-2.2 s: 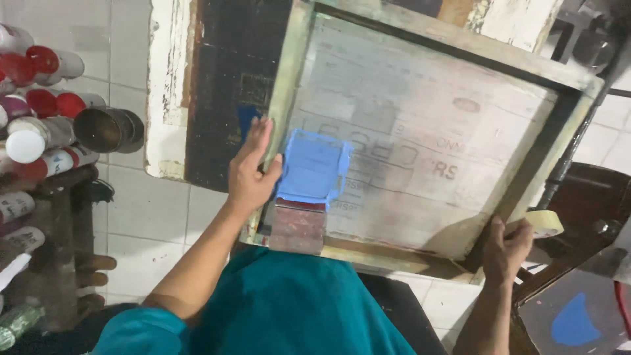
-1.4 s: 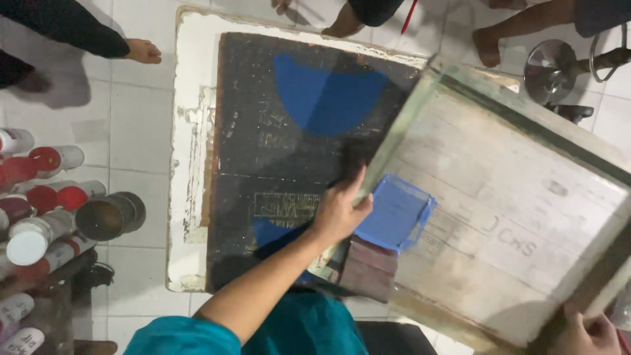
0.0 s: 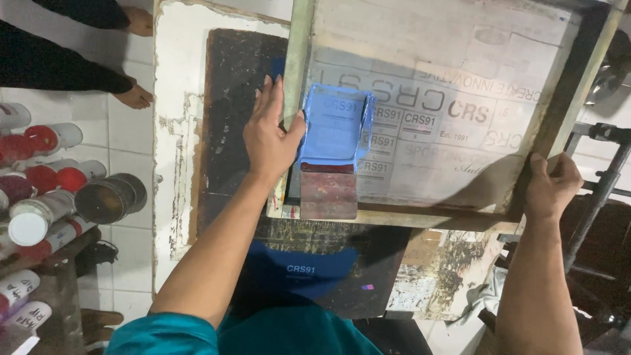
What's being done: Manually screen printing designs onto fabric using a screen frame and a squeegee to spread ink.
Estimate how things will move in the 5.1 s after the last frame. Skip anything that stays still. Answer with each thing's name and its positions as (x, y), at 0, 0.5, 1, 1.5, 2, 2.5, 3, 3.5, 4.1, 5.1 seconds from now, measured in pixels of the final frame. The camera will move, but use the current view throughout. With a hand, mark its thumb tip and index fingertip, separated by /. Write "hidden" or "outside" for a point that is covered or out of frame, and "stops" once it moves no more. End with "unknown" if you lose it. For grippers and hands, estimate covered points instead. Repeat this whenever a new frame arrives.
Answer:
wooden screen printing frame: (439, 106) (438, 106) (433, 105) (433, 106) (429, 99) (428, 94) (431, 97) stops
small reddish-brown squeegee: (328, 192) (328, 192) (328, 192) (327, 175) (328, 132) (329, 141) (333, 137) (327, 165) (332, 162) (328, 170)
right hand: (538, 158)/(551, 180) (536, 156)/(544, 174) (524, 154)/(553, 150) (335, 186)/(330, 167) (335, 130)/(345, 134) (344, 143)/(337, 135) (342, 136)/(344, 132) (339, 172)/(330, 161) (353, 175)/(336, 156) (342, 177)/(328, 165)

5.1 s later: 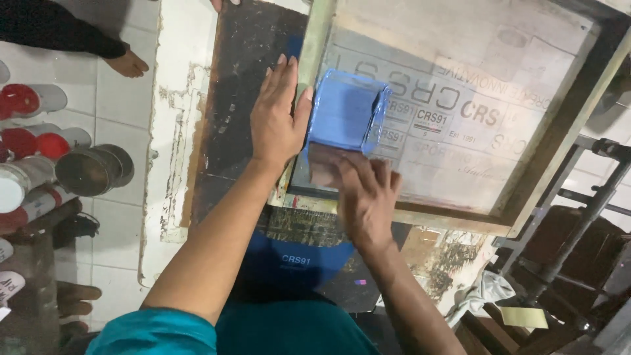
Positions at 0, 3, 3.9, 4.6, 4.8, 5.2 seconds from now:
wooden screen printing frame: (454, 103) outside (382, 266) stops
small reddish-brown squeegee: (335, 164) (276, 339) stops
left hand: (309, 91)/(295, 60) outside (259, 279)/(241, 260) stops

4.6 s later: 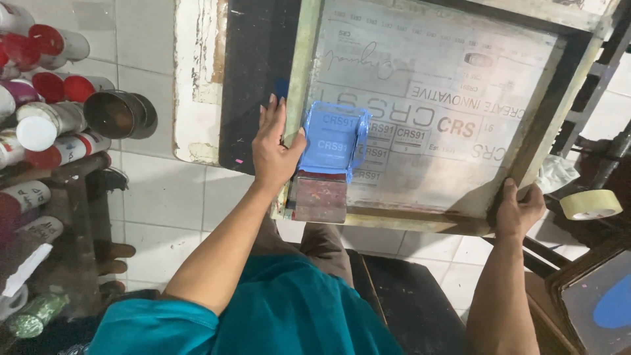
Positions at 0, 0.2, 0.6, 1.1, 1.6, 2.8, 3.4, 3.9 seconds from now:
wooden screen printing frame: (434, 113) (432, 115) (434, 117) (433, 113) (423, 106) (427, 97) stops
small reddish-brown squeegee: (320, 197) (320, 197) (320, 197) (320, 197) (323, 178) (339, 119) (336, 147) (338, 124)
left hand: (301, 131)/(282, 102) (301, 132)/(282, 102) (302, 131)/(282, 102) (303, 131)/(284, 103) (299, 125)/(296, 97) stops
right hand: (513, 181)/(519, 200) (513, 182)/(518, 200) (514, 181)/(518, 198) (434, 183)/(465, 169) (328, 196)/(325, 174) (348, 132)/(340, 122) (344, 153)/(334, 144) (343, 126)/(340, 122)

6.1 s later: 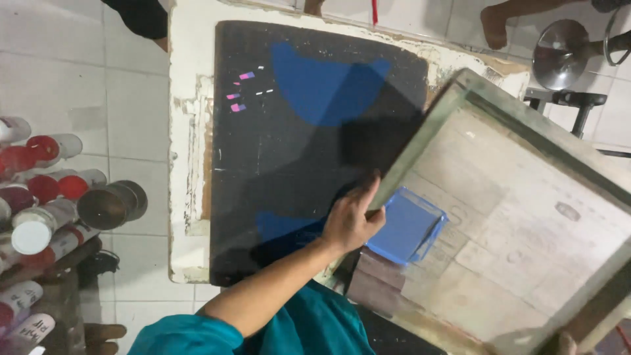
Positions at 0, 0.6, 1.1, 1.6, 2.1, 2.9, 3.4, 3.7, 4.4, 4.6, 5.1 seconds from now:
wooden screen printing frame: (513, 237) (413, 82) (413, 78) (412, 79) (410, 70) (405, 62) (402, 58) (405, 60) stops
small reddish-brown squeegee: (377, 281) (377, 281) (377, 281) (377, 281) (377, 281) (320, 140) (321, 66) (329, 78) (321, 110) (323, 116) (322, 127)
left hand: (383, 212)/(382, 174) (291, 97)/(270, 65) (293, 93)/(273, 61) (294, 92)/(272, 60) (292, 93)/(273, 62) (292, 82)/(275, 59) (287, 76)/(274, 56) (289, 78)/(274, 56) stops
right hand: (568, 325)/(570, 343) (504, 135)/(513, 143) (504, 132)/(512, 142) (502, 130)/(512, 147) (355, 168)/(377, 129) (327, 140)/(329, 135) (329, 68)/(335, 69) (345, 86)/(334, 76) (335, 115)/(324, 106) (334, 114)/(332, 118) (332, 136)/(320, 123)

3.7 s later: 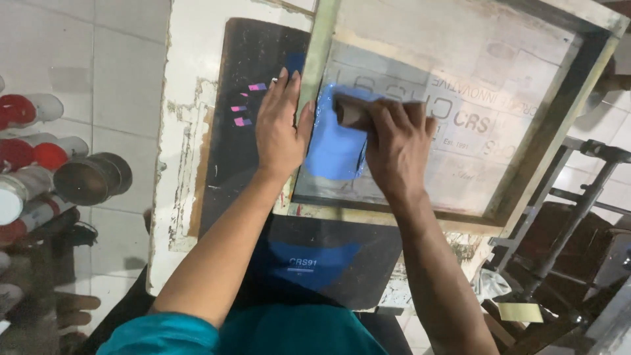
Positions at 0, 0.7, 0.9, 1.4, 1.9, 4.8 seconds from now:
wooden screen printing frame: (452, 108) (450, 108) (450, 110) (453, 109) (445, 106) outside
small reddish-brown squeegee: (359, 112) (343, 146) (342, 154) (337, 166) outside outside
left hand: (312, 102)/(299, 75) (314, 102)/(298, 75) (314, 103)/(299, 74) (315, 104)/(300, 76) (316, 113)/(297, 76) outside
right hand: (375, 122)/(365, 110) (358, 154)/(348, 142) (358, 154)/(354, 157) (351, 176)/(341, 161) (508, 187)/(550, 185) unknown

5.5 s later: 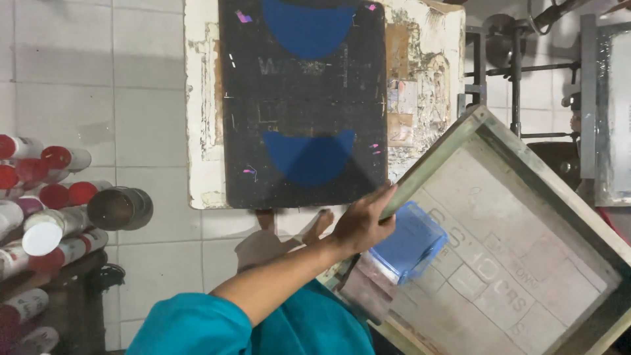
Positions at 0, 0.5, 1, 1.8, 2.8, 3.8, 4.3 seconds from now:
wooden screen printing frame: (493, 261) (448, 195) (468, 184) (377, 140) (375, 138) (374, 138) (365, 132)
small reddish-brown squeegee: (370, 285) (370, 285) (370, 285) (370, 285) (370, 285) (370, 285) (311, 221)
left hand: (391, 218)/(398, 188) (350, 196)/(338, 169) (378, 187)/(367, 163) (287, 163)/(271, 144) (285, 162)/(269, 144) (286, 162)/(269, 144) (278, 158)/(270, 144)

